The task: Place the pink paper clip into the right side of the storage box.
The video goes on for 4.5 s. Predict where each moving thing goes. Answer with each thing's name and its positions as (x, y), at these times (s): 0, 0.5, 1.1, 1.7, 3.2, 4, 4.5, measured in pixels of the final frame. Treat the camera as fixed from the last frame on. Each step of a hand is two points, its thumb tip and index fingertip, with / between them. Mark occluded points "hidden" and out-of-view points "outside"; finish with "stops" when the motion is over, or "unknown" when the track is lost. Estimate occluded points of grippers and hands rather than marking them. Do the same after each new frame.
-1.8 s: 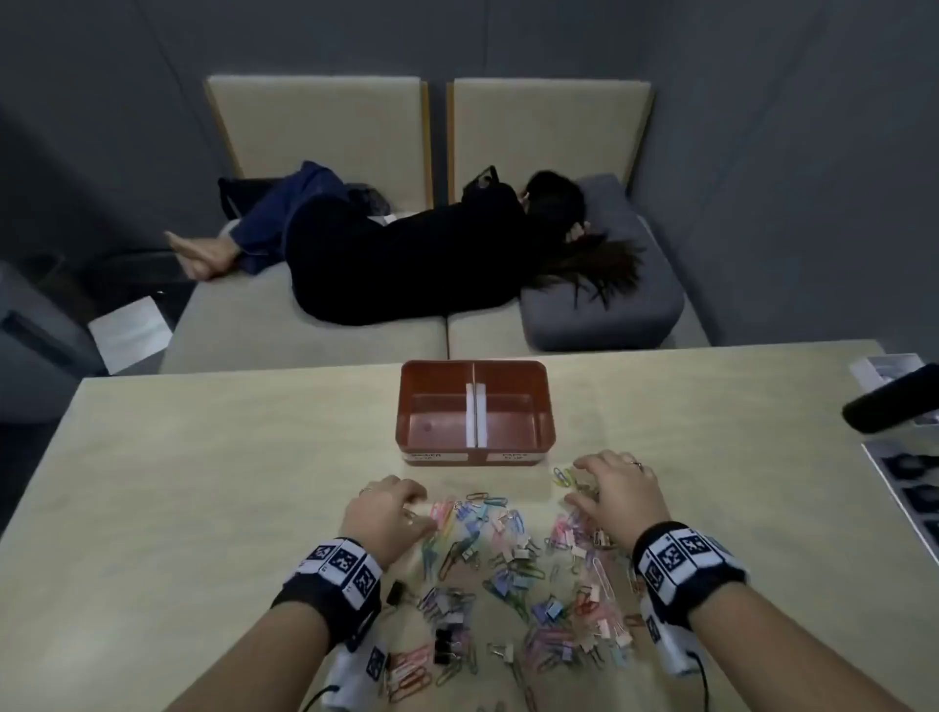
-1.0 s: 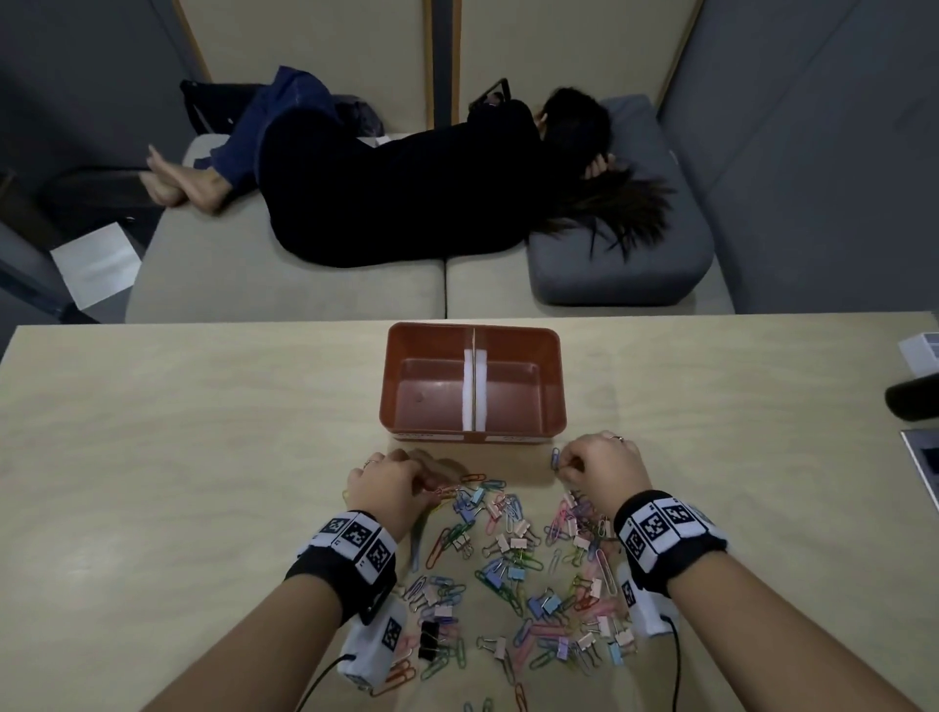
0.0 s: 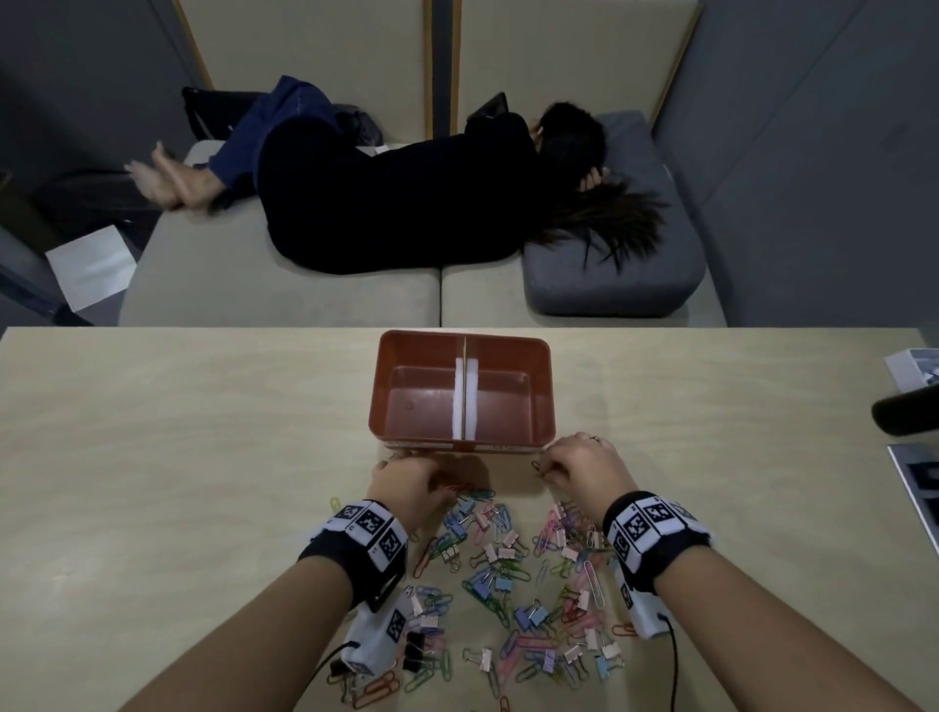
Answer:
pink paper clips: hidden hidden (408, 491) (425, 502) (511, 389) stops
blue paper clip: (537, 465) (538, 487) (509, 489) hidden (515, 420) (525, 415) (525, 415)
left hand: (454, 485)/(452, 470) (456, 484)/(444, 484) (403, 499)/(395, 497) (426, 508)/(418, 495) (477, 439)/(472, 422) (439, 501)/(434, 485) (423, 491)/(418, 485)
right hand: (547, 467)/(537, 469) (546, 476)/(535, 478) (512, 483)/(506, 482) (484, 493)/(492, 492) (528, 432)/(523, 426) (487, 519)/(496, 505) (510, 510)/(509, 510)

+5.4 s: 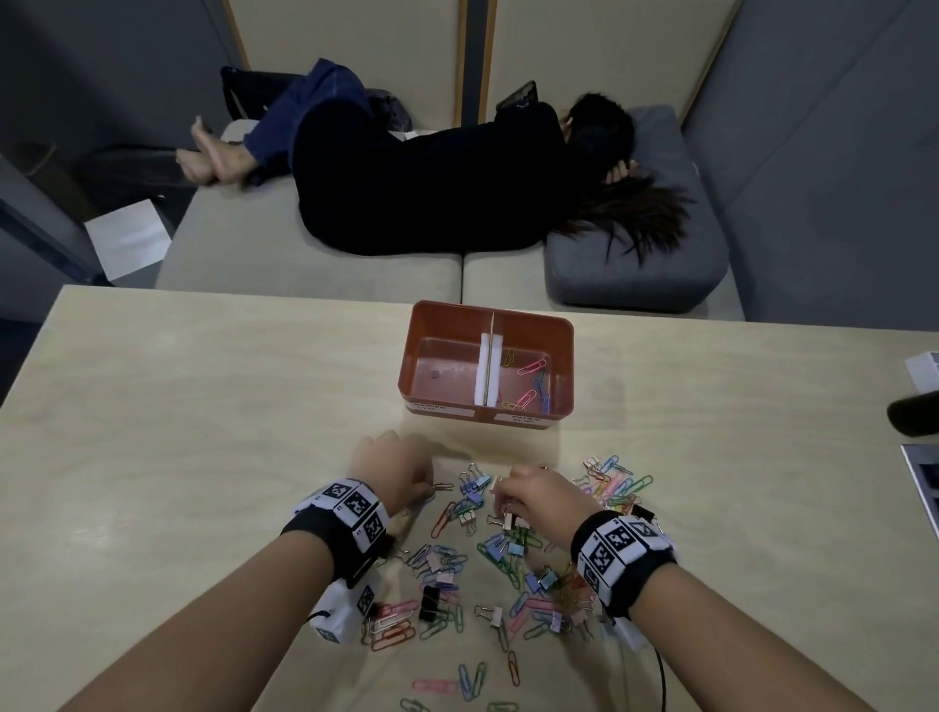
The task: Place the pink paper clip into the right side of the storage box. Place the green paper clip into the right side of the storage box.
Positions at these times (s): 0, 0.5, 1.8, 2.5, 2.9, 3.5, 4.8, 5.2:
left hand: (435, 482)/(428, 477) (426, 481)/(415, 479) (441, 521)/(438, 499) (432, 497)/(426, 489) (430, 498)/(424, 487) (416, 483)/(419, 481) (519, 368)/(515, 353) (361, 458)/(356, 450)
right hand: (504, 501)/(497, 507) (512, 502)/(508, 502) (475, 504)/(456, 499) (482, 504)/(469, 495) (489, 501)/(477, 494) (490, 502)/(475, 502) (549, 352)/(534, 342) (479, 465)/(472, 459)

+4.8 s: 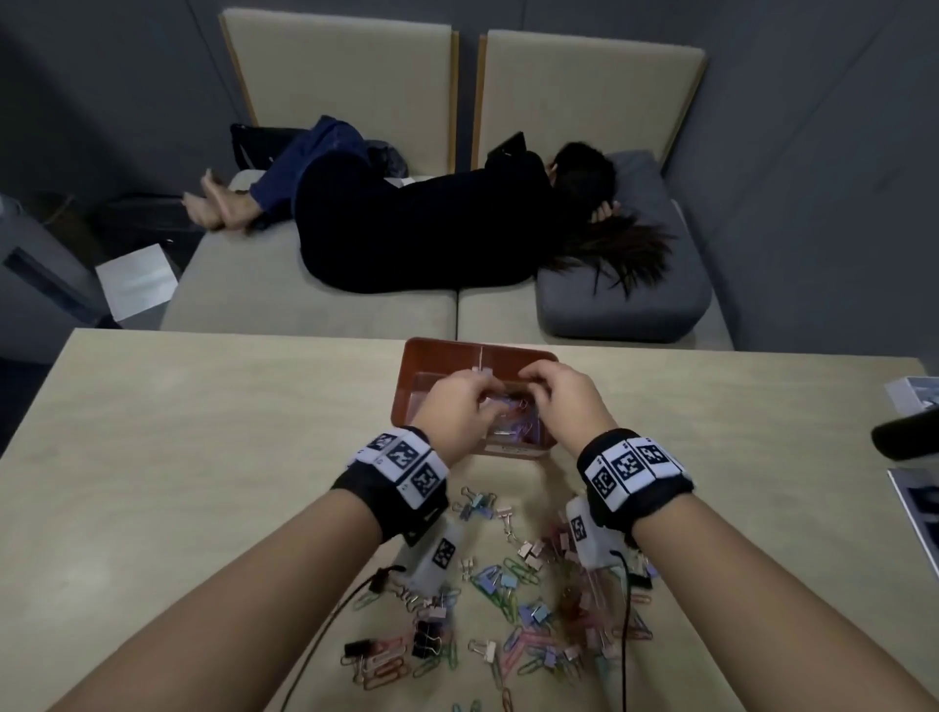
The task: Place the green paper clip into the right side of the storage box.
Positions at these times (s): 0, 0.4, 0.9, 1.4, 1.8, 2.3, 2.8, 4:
bunch of mixed-color paper clips: hidden (355, 543) (355, 543) (355, 543) (354, 534) (359, 531) (338, 512) (337, 544)
left hand: (505, 400)/(501, 385) (355, 491)/(349, 483) (365, 497)/(346, 496) (345, 498)/(342, 499) (349, 531)/(347, 522) (353, 526)/(349, 518) (325, 515)/(327, 507) (330, 541)/(329, 534)
right hand: (534, 384)/(520, 374) (468, 495)/(462, 489) (395, 517)/(394, 512) (412, 505)/(414, 508) (400, 477)/(401, 473) (411, 487)/(407, 484) (385, 494)/(371, 488) (386, 511)/(386, 516)

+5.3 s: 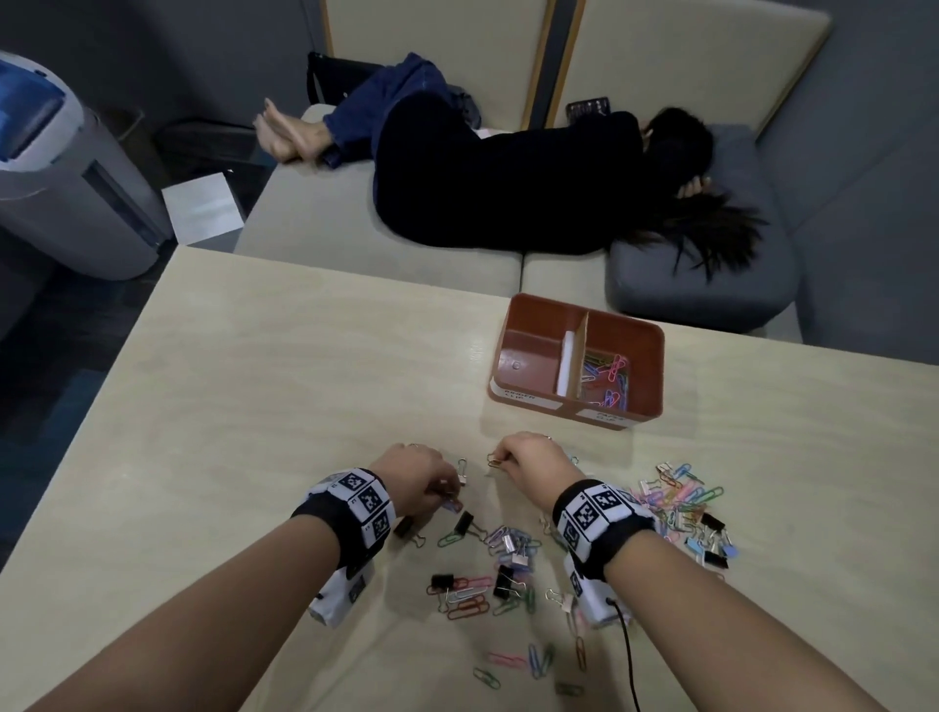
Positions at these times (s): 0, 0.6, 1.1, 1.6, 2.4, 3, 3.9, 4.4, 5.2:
bunch of mixed-color paper clips: (450, 498) (450, 492) (459, 473) (450, 462) (428, 468) (569, 376) hidden hidden hidden
bunch of pink paper clips: hidden hidden (468, 599) (468, 599) (468, 599) (468, 599) (468, 599) (473, 595) (477, 570)
left hand: (448, 493)/(458, 483) (441, 481)/(440, 475) (449, 465)/(441, 464) (437, 455)/(430, 458) (416, 465)/(408, 473) (569, 376)/(558, 380) (519, 505)/(518, 490) (477, 599)/(474, 577) (484, 571)/(482, 566)
right hand: (504, 458)/(497, 457) (517, 466)/(511, 466) (574, 466)/(562, 464) (491, 485)/(483, 488) (491, 492)/(488, 496) (638, 366)/(629, 360) (620, 497)/(612, 488) (587, 575)/(594, 558) (577, 563)/(572, 561)

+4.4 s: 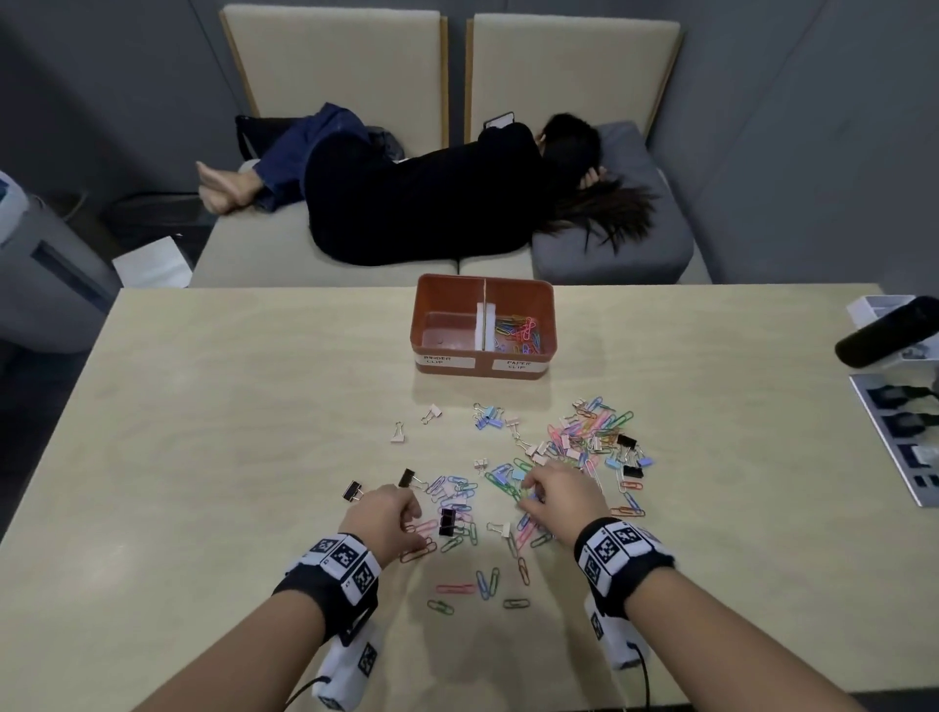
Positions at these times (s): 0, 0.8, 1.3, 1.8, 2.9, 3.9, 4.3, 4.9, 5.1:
bunch of pink paper clips: (421, 537) (425, 517) (414, 488) (419, 511) (427, 486) (426, 465) (435, 431) (510, 311) (514, 317)
green paper clips: (508, 482) (503, 487) (501, 490) hidden (500, 472) (488, 469) (513, 420) (525, 295) (518, 308)
left hand: (423, 537)/(417, 518) (428, 514)/(425, 510) (413, 492)/(410, 486) (410, 520)/(412, 504) (416, 488)/(413, 489) (419, 467)/(416, 468) (427, 437)/(424, 435) (511, 316)/(503, 310) (512, 318)/(506, 307)
right hand: (517, 498)/(524, 485) (510, 492)/(507, 494) (517, 494)/(506, 496) (506, 494)/(491, 491) (518, 480)/(510, 471) (512, 470)/(501, 470) (520, 421)/(514, 421) (533, 306)/(528, 295) (535, 296)/(531, 292)

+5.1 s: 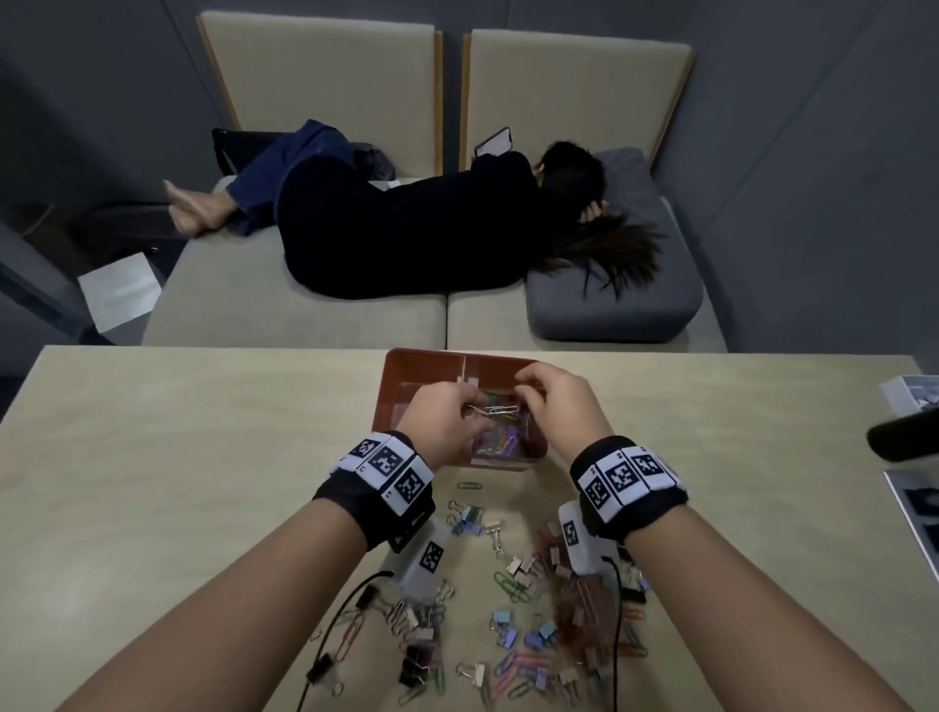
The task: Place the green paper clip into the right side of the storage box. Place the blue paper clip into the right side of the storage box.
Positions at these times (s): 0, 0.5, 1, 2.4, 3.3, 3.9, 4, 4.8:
bunch of blue paper clips: hidden hidden hidden (431, 590) (434, 591) (425, 617) (420, 623) (435, 601)
left hand: (492, 417)/(486, 399) (381, 550)/(379, 539) (352, 627)/(333, 600) (345, 619)/(346, 621) (387, 592)/(386, 587) (374, 588)/(378, 582) (366, 602)/(369, 598) (365, 569)/(376, 552)
right hand: (521, 386)/(517, 379) (467, 519)/(467, 504) (471, 492)/(468, 482) (437, 594)/(429, 581) (439, 579)/(436, 581) (431, 613)/(421, 606) (423, 611)/(423, 610) (446, 598)/(450, 596)

